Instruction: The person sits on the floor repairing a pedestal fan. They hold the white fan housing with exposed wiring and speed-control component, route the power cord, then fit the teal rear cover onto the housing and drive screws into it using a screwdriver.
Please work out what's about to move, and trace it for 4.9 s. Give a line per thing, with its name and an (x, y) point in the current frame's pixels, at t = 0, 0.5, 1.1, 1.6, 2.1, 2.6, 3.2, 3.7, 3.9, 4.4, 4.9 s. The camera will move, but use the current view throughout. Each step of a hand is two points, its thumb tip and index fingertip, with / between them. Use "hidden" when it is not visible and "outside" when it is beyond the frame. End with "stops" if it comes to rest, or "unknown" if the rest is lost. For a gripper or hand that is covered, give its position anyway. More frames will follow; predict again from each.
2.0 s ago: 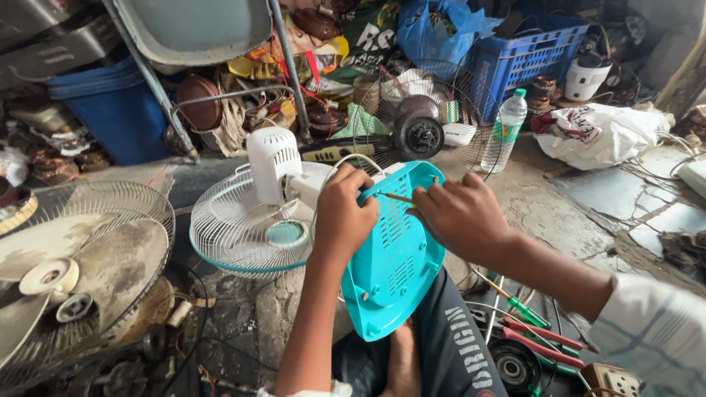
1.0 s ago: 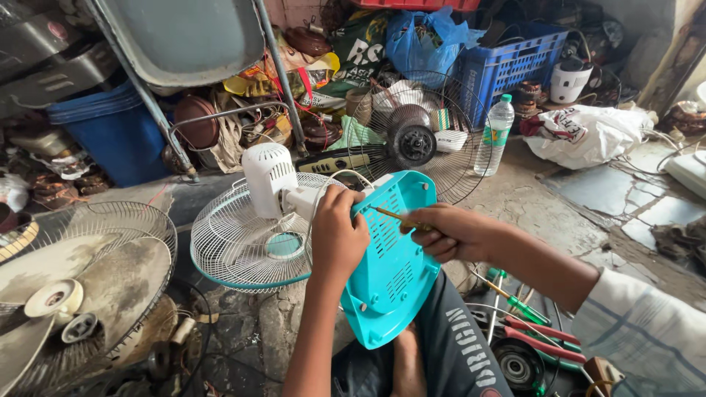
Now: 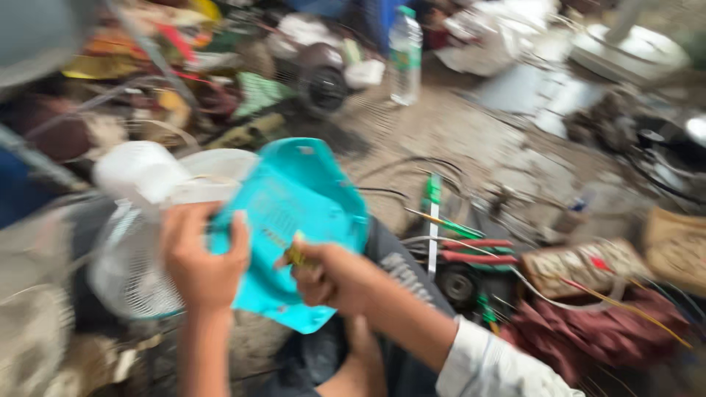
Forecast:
white table fan with teal base: (274, 215) (273, 219) (304, 208) (290, 230) (285, 221) (280, 213) (275, 220) stops
yellow-handled screwdriver: (293, 256) (396, 392) outside hidden hidden hidden hidden hidden hidden hidden hidden
left hand: (237, 213)/(219, 204) (245, 196)/(239, 176) (287, 142)/(289, 136) (275, 168)/(273, 166) (274, 184)/(261, 173) (265, 183)/(260, 164) (259, 188)/(257, 165) (260, 190)/(258, 164) stops
right hand: (300, 241)/(288, 270) outside/(401, 388) (192, 378)/(192, 373) (236, 366)/(232, 359) (285, 371)/(279, 364) (308, 197)/(306, 185) (277, 179)/(282, 174) (278, 183)/(278, 173) (274, 179)/(278, 167) (275, 175)/(280, 163) (278, 176)/(284, 167)

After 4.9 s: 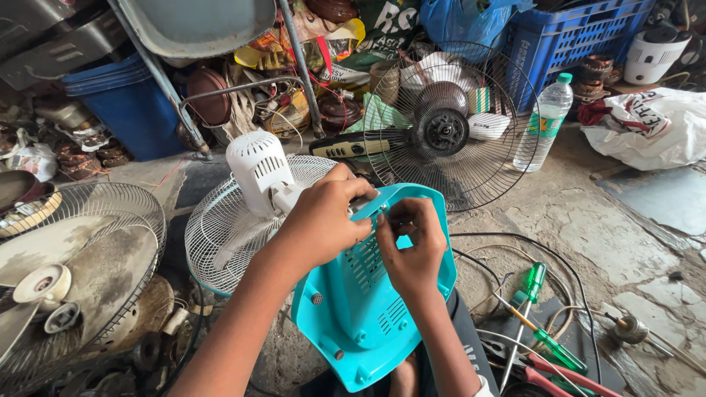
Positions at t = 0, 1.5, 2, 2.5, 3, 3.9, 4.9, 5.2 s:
white table fan with teal base: (365, 262) (369, 258) (370, 260) (381, 254) stops
yellow-handled screwdriver: hidden hidden hidden hidden hidden (456, 217) (439, 198) (443, 213)
small metal screw: (383, 211) (385, 209) hidden hidden hidden (394, 196) stops
left hand: (365, 224)/(372, 198) (370, 221)/(376, 195) (374, 219)/(374, 193) (389, 201)/(381, 184) (390, 209)/(376, 191) (389, 206)/(375, 192) stops
right hand: (383, 214)/(392, 208) (384, 210)/(396, 203) (388, 217)/(402, 215) outside unknown

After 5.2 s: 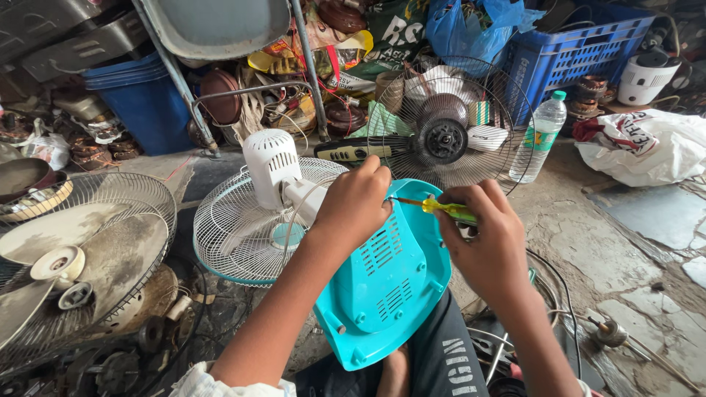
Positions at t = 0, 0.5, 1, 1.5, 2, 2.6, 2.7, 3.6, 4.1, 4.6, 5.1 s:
yellow-handled screwdriver: (436, 206) (419, 189) (424, 196) (434, 201) (434, 202) (431, 197) (437, 199) hidden hidden hidden hidden
left hand: (386, 203)/(377, 192) (393, 205)/(381, 190) (393, 201)/(380, 190) (388, 202)/(379, 191) (380, 206)/(390, 187) (384, 198)/(400, 180) (387, 196)/(403, 177) stops
right hand: (438, 212)/(447, 195) (418, 204)/(423, 165) (421, 208)/(424, 176) (439, 208)/(443, 178) (446, 219)/(436, 187) (420, 214)/(436, 201) (416, 215)/(433, 204) unknown

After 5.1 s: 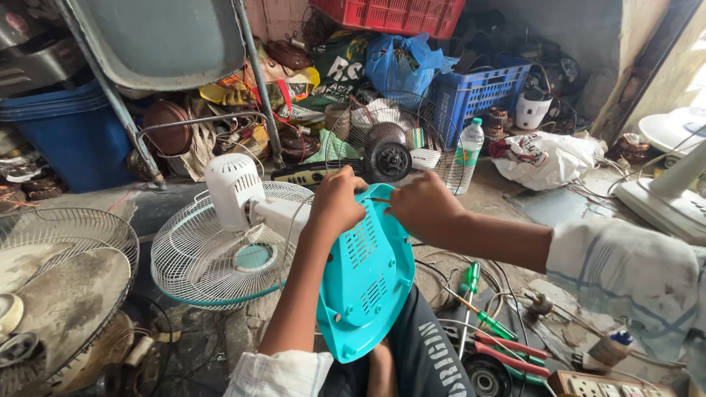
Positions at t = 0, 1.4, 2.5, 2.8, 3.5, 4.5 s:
white table fan with teal base: (361, 245) (353, 242) (350, 247) (350, 246) (323, 264) (334, 270)
yellow-handled screwdriver: hidden hidden (372, 205) (378, 223) (353, 265) (452, 335)
left hand: (360, 198)/(372, 184) (353, 202)/(356, 184) (349, 205)/(355, 183) (346, 210)/(347, 190) (291, 234)/(273, 249) (260, 318)/(283, 304)

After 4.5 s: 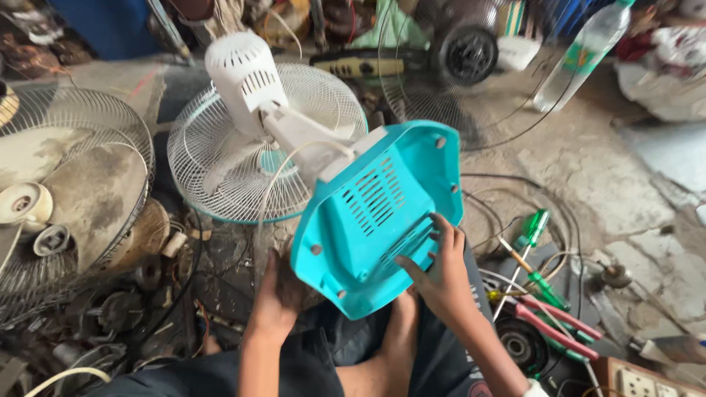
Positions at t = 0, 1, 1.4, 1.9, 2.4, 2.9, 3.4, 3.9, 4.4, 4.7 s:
white table fan with teal base: (371, 198) (374, 237) (369, 235) (358, 233) (329, 209) (348, 190) (342, 201) (344, 225) (350, 218) (361, 212)
yellow-handled screwdriver: (496, 296) (496, 296) (498, 299) (500, 303) (496, 291) (457, 311) (414, 296) (406, 267) (399, 238) (410, 237)
left hand: (282, 244)/(310, 226) (335, 237)/(364, 240) (375, 241)/(415, 246) (353, 244)/(380, 236) (295, 246)/(315, 231) (301, 241)/(317, 227) (285, 252)/(298, 240) (328, 261)/(296, 243) (338, 196)/(339, 170) (347, 182)/(348, 164)
right hand: (408, 261)/(438, 217) (378, 279)/(424, 225) (436, 255)/(448, 225) (496, 310)/(503, 285) (514, 298)/(523, 290) (458, 324)/(441, 307) (414, 331)/(427, 303) (397, 272)/(416, 272) (393, 239)/(397, 212) (399, 234)/(405, 208)

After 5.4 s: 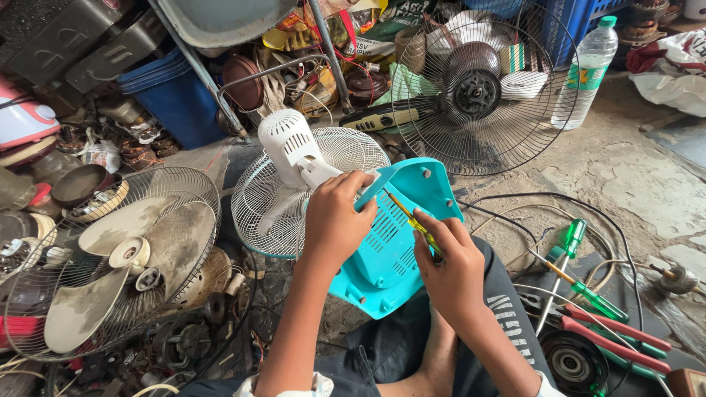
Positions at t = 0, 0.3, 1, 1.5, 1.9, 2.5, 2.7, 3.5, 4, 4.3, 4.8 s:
yellow-handled screwdriver: (418, 225) (408, 214) (417, 216) (411, 204) (415, 213) (396, 261) (384, 261) (369, 243) (395, 262) (491, 309) (456, 349)
left hand: (373, 197)/(369, 185) (374, 198)/(370, 183) (373, 198)/(369, 181) (372, 196)/(368, 179) (371, 201)/(371, 176) (357, 232)/(342, 185) (350, 236)/(341, 188) (355, 225)/(343, 192) (361, 226)/(344, 201) (364, 233)/(337, 220) (364, 248)/(345, 216)
right hand: (416, 235)/(417, 212) (416, 236)/(411, 212) (420, 228)/(419, 207) (422, 226)/(411, 201) (421, 204)/(422, 211) (392, 268)/(387, 245) (380, 268)/(376, 245) (382, 259)/(377, 238) (413, 258)/(389, 265) (494, 322)/(492, 306) (344, 170)/(343, 144)

